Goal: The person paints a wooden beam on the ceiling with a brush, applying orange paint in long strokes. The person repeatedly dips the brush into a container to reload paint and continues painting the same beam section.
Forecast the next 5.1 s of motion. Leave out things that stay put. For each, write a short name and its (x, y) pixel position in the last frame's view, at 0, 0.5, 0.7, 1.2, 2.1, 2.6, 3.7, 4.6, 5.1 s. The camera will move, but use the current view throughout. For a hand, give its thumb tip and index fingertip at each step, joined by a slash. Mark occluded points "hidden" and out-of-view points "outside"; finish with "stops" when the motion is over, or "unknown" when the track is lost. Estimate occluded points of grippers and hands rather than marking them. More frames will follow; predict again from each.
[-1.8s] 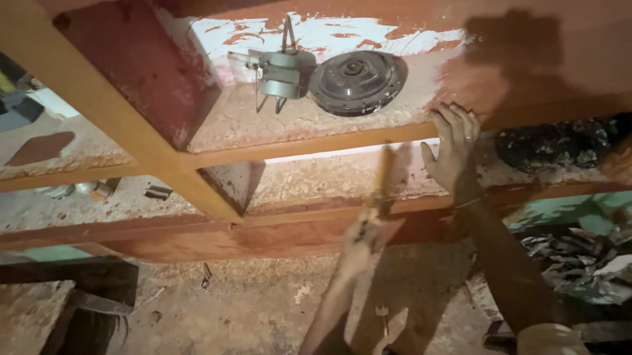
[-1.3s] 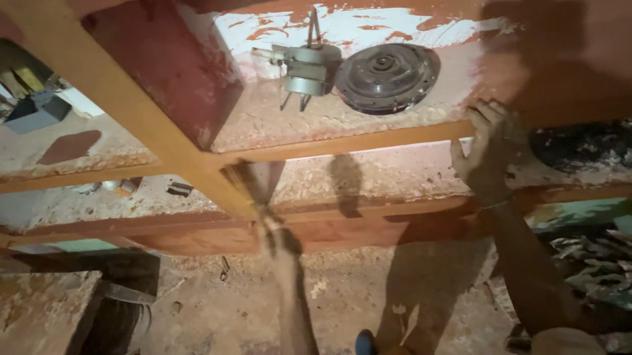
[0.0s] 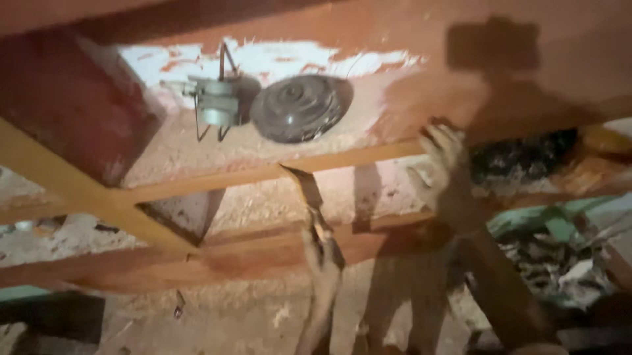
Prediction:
orange paintbrush: (308, 200) (409, 184) (471, 183) (292, 209) (464, 180) (300, 203) (383, 180) (420, 182) (384, 178)
left hand: (327, 235)/(316, 216) (419, 224)/(407, 198) (461, 229)/(454, 199) (318, 243)/(299, 225) (450, 231)/(441, 202) (328, 240)/(301, 218) (395, 225)/(379, 202) (421, 231)/(416, 202) (392, 227)/(379, 198)
right hand: (415, 164)/(421, 134) (465, 151)/(483, 117) (469, 149)/(483, 118) (465, 154)/(481, 119) (464, 155)/(482, 118) (464, 156)/(480, 120) (468, 156)/(479, 120) (469, 152)/(481, 121) (473, 153)/(481, 120)

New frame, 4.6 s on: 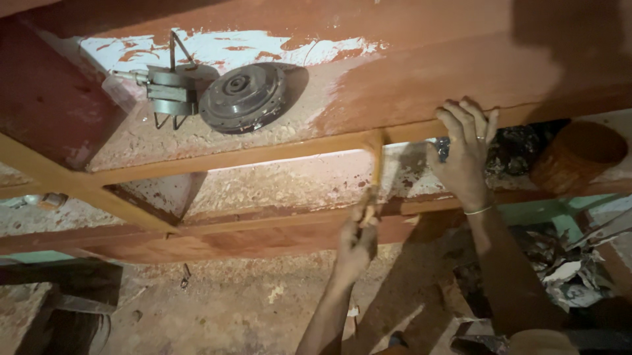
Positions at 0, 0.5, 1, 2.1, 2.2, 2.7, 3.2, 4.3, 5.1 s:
orange paintbrush: (376, 174) (338, 169) (245, 198) (398, 194) (402, 199) (415, 176) (476, 183) (583, 148) (626, 163)
left hand: (373, 222)/(372, 193) (341, 217)/(334, 188) (278, 225)/(255, 209) (362, 235)/(366, 230) (366, 239)/(373, 234) (305, 191)/(294, 156) (331, 162)/(308, 123) (549, 192)/(538, 147) (533, 194)/(521, 149)
right hand: (429, 145)/(437, 113) (432, 146)/(437, 112) (428, 147)/(435, 113) (391, 234)/(391, 222) (386, 240)/(391, 225) (399, 208)/(404, 195) (481, 222)/(484, 209) (604, 161)/(610, 164) outside

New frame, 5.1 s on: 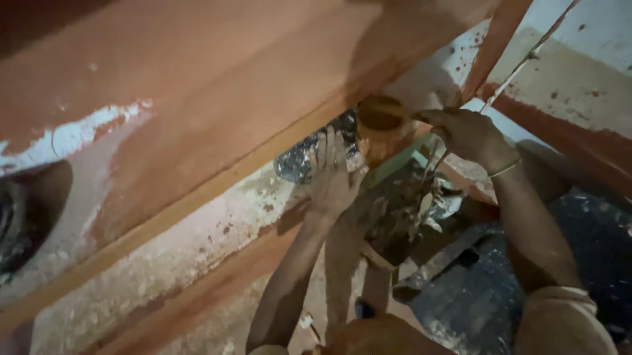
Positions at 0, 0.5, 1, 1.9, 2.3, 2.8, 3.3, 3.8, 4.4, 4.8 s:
orange paintbrush: (407, 116) (414, 126) (325, 195) (319, 156) (163, 301) (356, 147) (146, 285) (139, 277) (213, 237) (132, 298)
left hand: (365, 170)/(337, 137) (333, 199)/(297, 163) (169, 285)/(93, 258) (90, 322)/(7, 316) (69, 327)/(10, 308) (84, 322)/(6, 310) outside outside outside outside
right hand: (437, 130)/(420, 112) (439, 147)/(431, 126) (367, 221)/(355, 203) (341, 196)/(337, 171) (209, 337)/(192, 312) (373, 199)/(371, 173) (171, 347)/(169, 304) (195, 313)/(164, 288) (232, 287)/(225, 270) (178, 334)/(163, 302)

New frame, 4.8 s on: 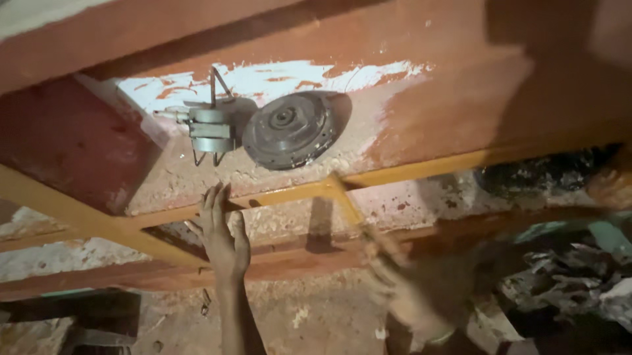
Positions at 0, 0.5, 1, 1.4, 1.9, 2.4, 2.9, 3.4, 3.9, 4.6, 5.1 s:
orange paintbrush: (351, 211) (499, 201) (251, 230) (268, 218) (312, 216) (194, 231) (356, 227) (192, 244) (169, 261) (225, 234) (122, 257)
left hand: (239, 210)/(225, 186) (254, 217)/(223, 186) (179, 235)/(149, 204) (158, 240)/(144, 208) (150, 240)/(127, 206) (124, 245)/(126, 205) (140, 245)/(134, 208) (154, 240)/(137, 204) (202, 292)/(224, 284) (215, 284)/(218, 257) (131, 304)/(131, 286)
right hand: (379, 258)/(365, 227) (481, 261)/(495, 237) (250, 284)/(261, 253) (285, 282)/(286, 241) (309, 272)/(315, 247) (217, 276)/(212, 250) (349, 279)/(361, 250) (199, 288)/(206, 256) (184, 316)/(179, 296) (285, 211)/(286, 169) (279, 217)/(284, 174)

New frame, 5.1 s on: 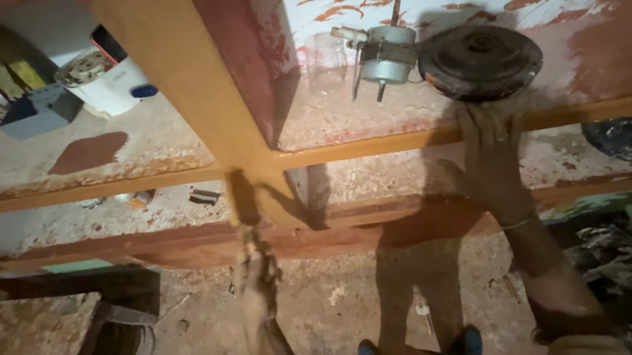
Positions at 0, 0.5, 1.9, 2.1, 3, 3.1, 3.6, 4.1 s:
orange paintbrush: (244, 207) (302, 193) (382, 195) (333, 196) (402, 192) (381, 198) (265, 210) (325, 192)
left hand: (259, 256)/(251, 239) (324, 231)/(314, 204) (384, 241)/(381, 221) (352, 244)/(338, 218) (404, 243)/(396, 219) (385, 243)/(382, 223) (287, 248)/(279, 231) (331, 236)/(326, 213)
right hand: (439, 162)/(463, 112) (439, 164)/(462, 111) (442, 165)/(463, 114) (443, 164)/(461, 112) (444, 137)/(459, 119) (444, 139)/(457, 121) (454, 137)/(461, 117) (456, 140)/(464, 115)

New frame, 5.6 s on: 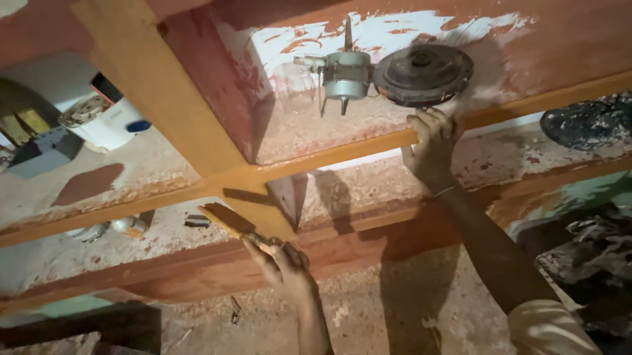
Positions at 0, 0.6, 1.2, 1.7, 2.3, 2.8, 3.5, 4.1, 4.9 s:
orange paintbrush: (235, 225) (405, 180) (218, 229) (334, 193) (238, 220) (319, 195) (267, 214) (307, 198) (317, 191)
left hand: (275, 247)/(247, 237) (400, 228)/(392, 198) (253, 263)/(229, 245) (345, 236)/(335, 207) (262, 258)/(245, 238) (333, 232)/(324, 210) (281, 246)/(269, 226) (323, 221)/(336, 226) (327, 224)/(322, 202)

